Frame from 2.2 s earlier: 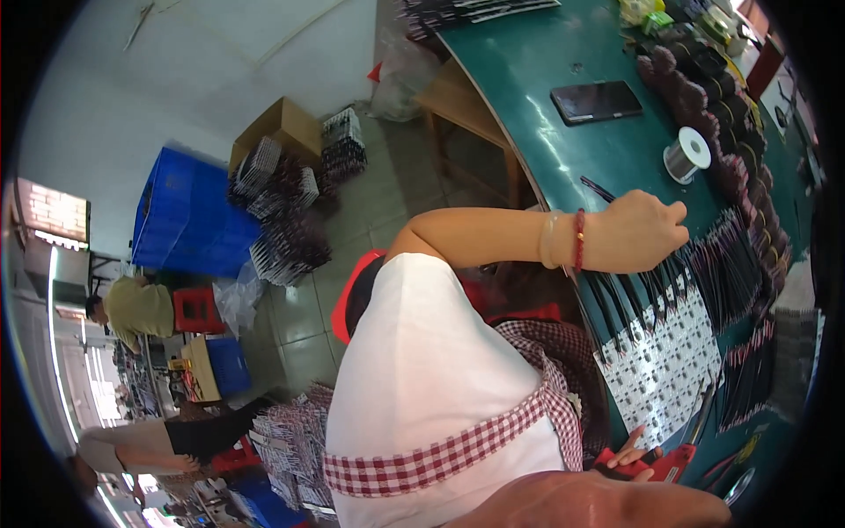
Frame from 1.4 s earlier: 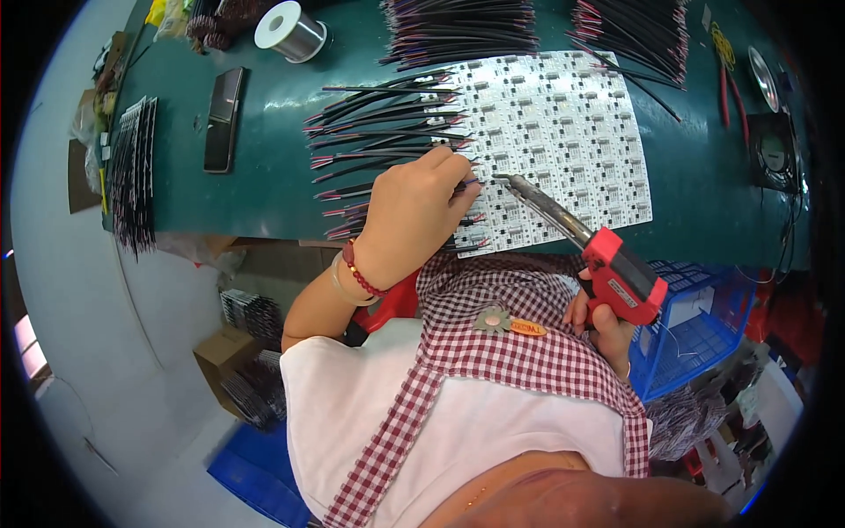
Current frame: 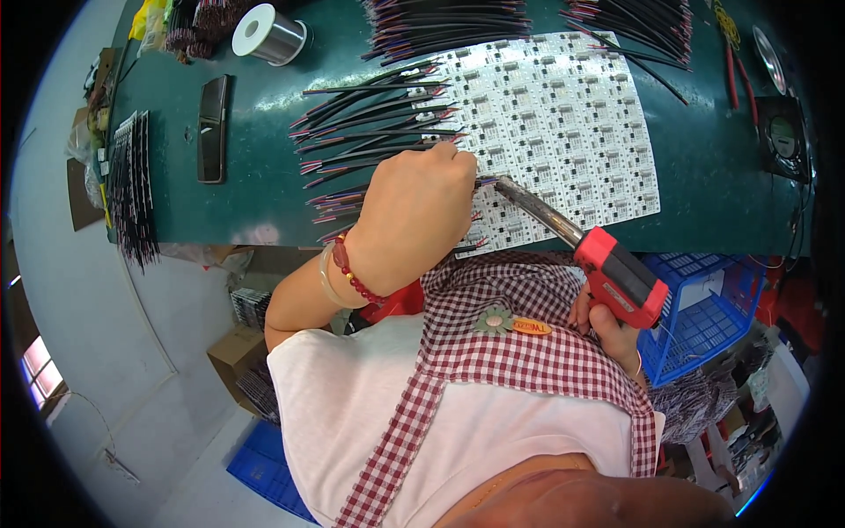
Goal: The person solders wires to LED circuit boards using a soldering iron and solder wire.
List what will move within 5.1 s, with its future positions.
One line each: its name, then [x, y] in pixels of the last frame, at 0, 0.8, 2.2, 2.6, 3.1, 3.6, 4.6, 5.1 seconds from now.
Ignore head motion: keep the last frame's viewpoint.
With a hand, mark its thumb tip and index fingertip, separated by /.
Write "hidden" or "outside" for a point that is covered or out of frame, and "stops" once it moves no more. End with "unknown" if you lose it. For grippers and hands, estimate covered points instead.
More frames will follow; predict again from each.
red soldering gun: [609, 267] [615, 270] [635, 278] [638, 281] [615, 281] [610, 284] stops
few black wires with purple tips: hidden [458, 189] [435, 198] [420, 239] [458, 203] [463, 202] [470, 200] [474, 199]
right hand: [588, 314]/[578, 271] [603, 317]/[588, 269] [621, 321]/[606, 273] [624, 326]/[609, 275] [604, 327]/[593, 282] [593, 328]/[585, 291] [591, 331]/[583, 289] unknown

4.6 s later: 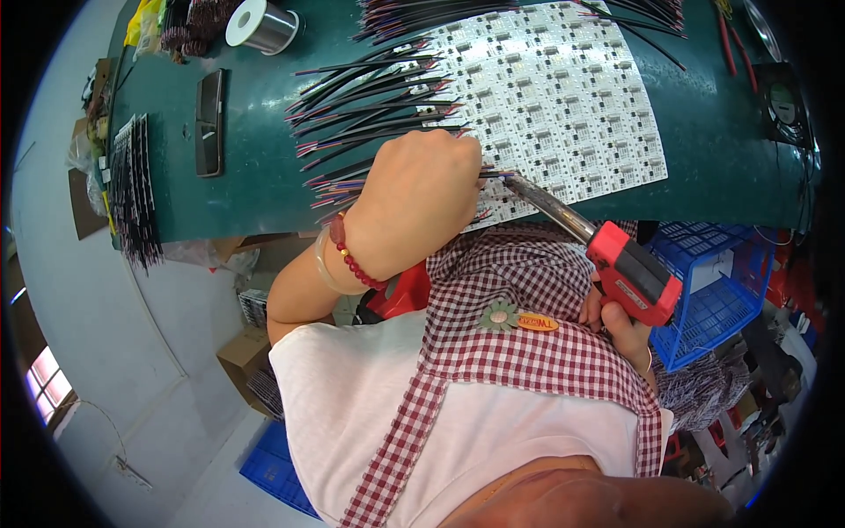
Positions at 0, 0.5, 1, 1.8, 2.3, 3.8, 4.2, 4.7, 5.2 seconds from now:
red soldering gun: [619, 260] [621, 261] [623, 261] [621, 259] [639, 262] [647, 268] [658, 272] [629, 250] [625, 257]
few black wires with purple tips: [470, 176] [474, 175] [476, 188] [479, 186] [481, 185] [459, 172] [469, 203] [475, 178] [482, 179]

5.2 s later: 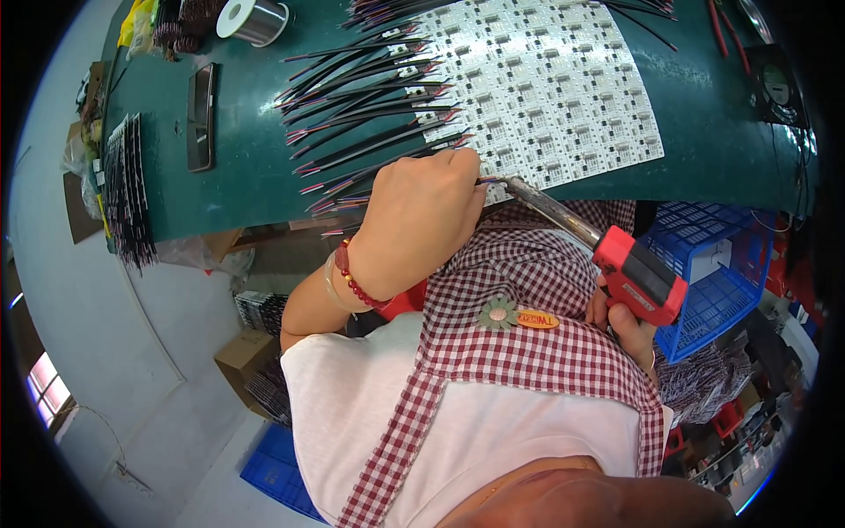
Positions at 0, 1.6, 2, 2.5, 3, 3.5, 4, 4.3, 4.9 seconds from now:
red soldering gun: [625, 263] [626, 273] [639, 269] [723, 255] [773, 266] [778, 291] [779, 310] stops
left hand: [475, 187]/[460, 183] [471, 202]/[462, 195] [474, 196]/[463, 189] outside outside outside outside unknown
right hand: [612, 309]/[599, 275] [613, 320]/[603, 270] [622, 317]/[605, 269] [706, 300]/[685, 247] [759, 296]/[749, 254] [770, 314]/[759, 269] [764, 333]/[759, 304] stops

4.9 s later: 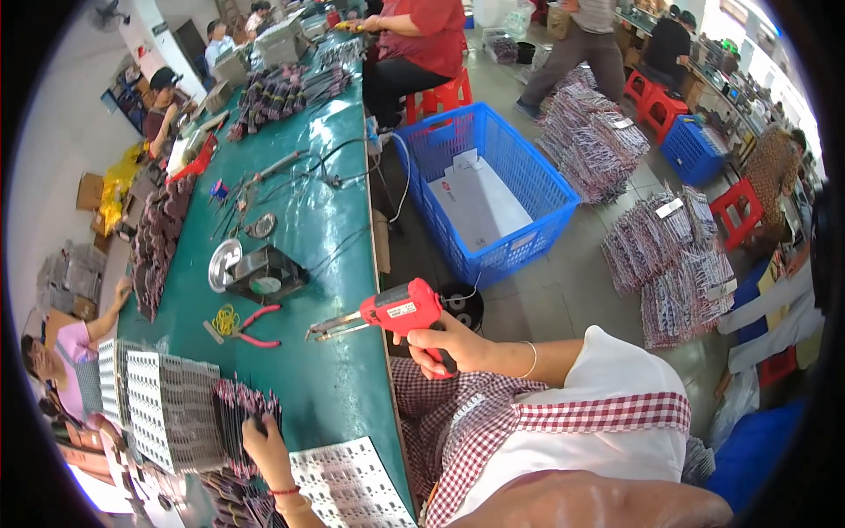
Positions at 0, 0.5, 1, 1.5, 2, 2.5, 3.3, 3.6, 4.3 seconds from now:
red soldering gun: [397, 309] [400, 308] [425, 286] [405, 306] [416, 287] [293, 332] [304, 281] [286, 315] [308, 296]
handful of black wires with red and white tips: [259, 425] [200, 447] [193, 442] [186, 437] [179, 432] [205, 443] [267, 454] [303, 437] [309, 428]
single black wire with red and white leads: hidden hidden hidden hidden hidden hidden [296, 387] [311, 401] [311, 389]
left hand: [258, 412]/[257, 418] [178, 422]/[198, 433] [221, 392]/[223, 391] [164, 415]/[174, 406] [143, 413]/[150, 413] [162, 431]/[170, 431] [236, 429]/[243, 422] [307, 404]/[313, 399] [310, 395]/[313, 401]
right hand: [412, 335]/[402, 342] [415, 323]/[396, 333] [436, 319]/[418, 324] [417, 334]/[403, 339] [431, 305]/[406, 315] [315, 357]/[289, 355] [313, 327]/[286, 309] [302, 357]/[277, 344] [319, 341]/[291, 330]

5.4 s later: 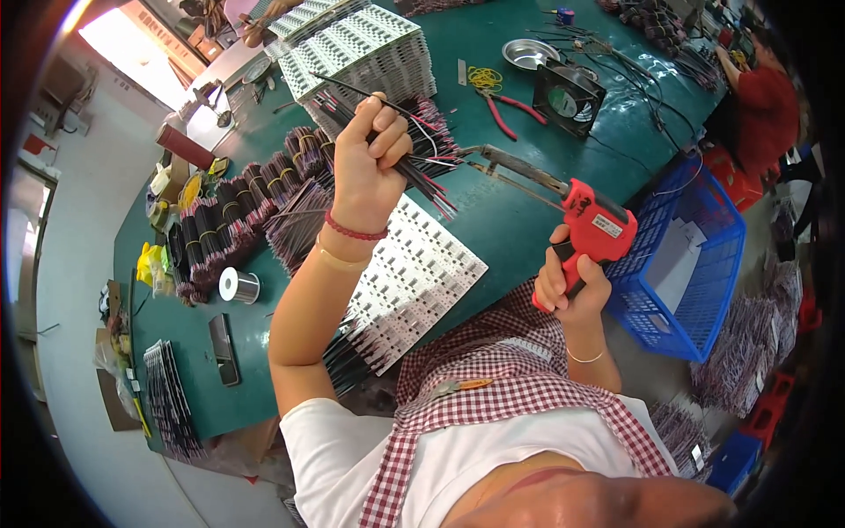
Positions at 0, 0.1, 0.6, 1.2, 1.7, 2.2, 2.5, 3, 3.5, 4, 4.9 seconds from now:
red soldering gun: [593, 219] [598, 218] [602, 221] [607, 232] [601, 234] [615, 234] [620, 231] [600, 202] [596, 199] stops
handful of black wires with red and white tips: [387, 149] [387, 148] [398, 153] [401, 153] [393, 148] [386, 143] [326, 164] [253, 280] [250, 273] [251, 272] [234, 276]
single black wire with red and white leads: [374, 98] [372, 93] [384, 96] [392, 97] [384, 95] [376, 92] [330, 114] hidden hidden hidden hidden
left hand: [376, 98]/[374, 103] [376, 96]/[372, 101] [389, 96]/[396, 101] [403, 102]/[404, 104] unknown
right hand: [588, 257]/[554, 235] [595, 255]/[558, 234] [598, 261]/[562, 233] [598, 269]/[566, 236] [589, 275]/[558, 241] [599, 273]/[570, 237] [610, 265]/[583, 232] [593, 235]/[563, 210] stops

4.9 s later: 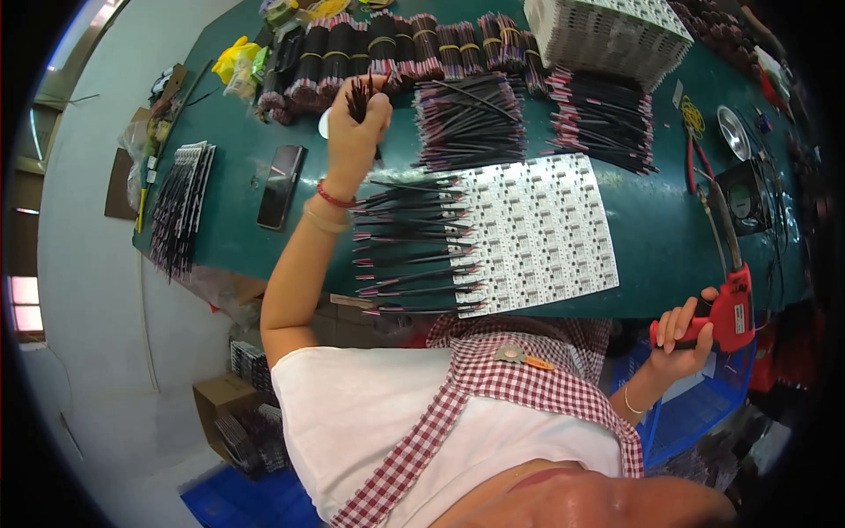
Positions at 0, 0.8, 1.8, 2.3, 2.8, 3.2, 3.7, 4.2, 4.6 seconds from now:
red soldering gun: [731, 304] [605, 219] [586, 227] [585, 225] [592, 227] [590, 233] [598, 234] [591, 242] [593, 246]
handful of black wires with red and white tips: [363, 114] [443, 178] [452, 177] stops
left hand: [385, 96]/[388, 89] [475, 180]/[458, 177] [479, 179]/[462, 175] [479, 178]/[463, 175] [478, 178]/[464, 175] [477, 176]/[469, 172] stops
right hand: [714, 327]/[705, 286] [595, 250]/[582, 235] [572, 259]/[567, 249] [572, 259]/[568, 247] [578, 257]/[572, 245] [574, 262]/[570, 256] [581, 262]/[575, 249] [573, 272]/[566, 263] [571, 278]/[565, 267]

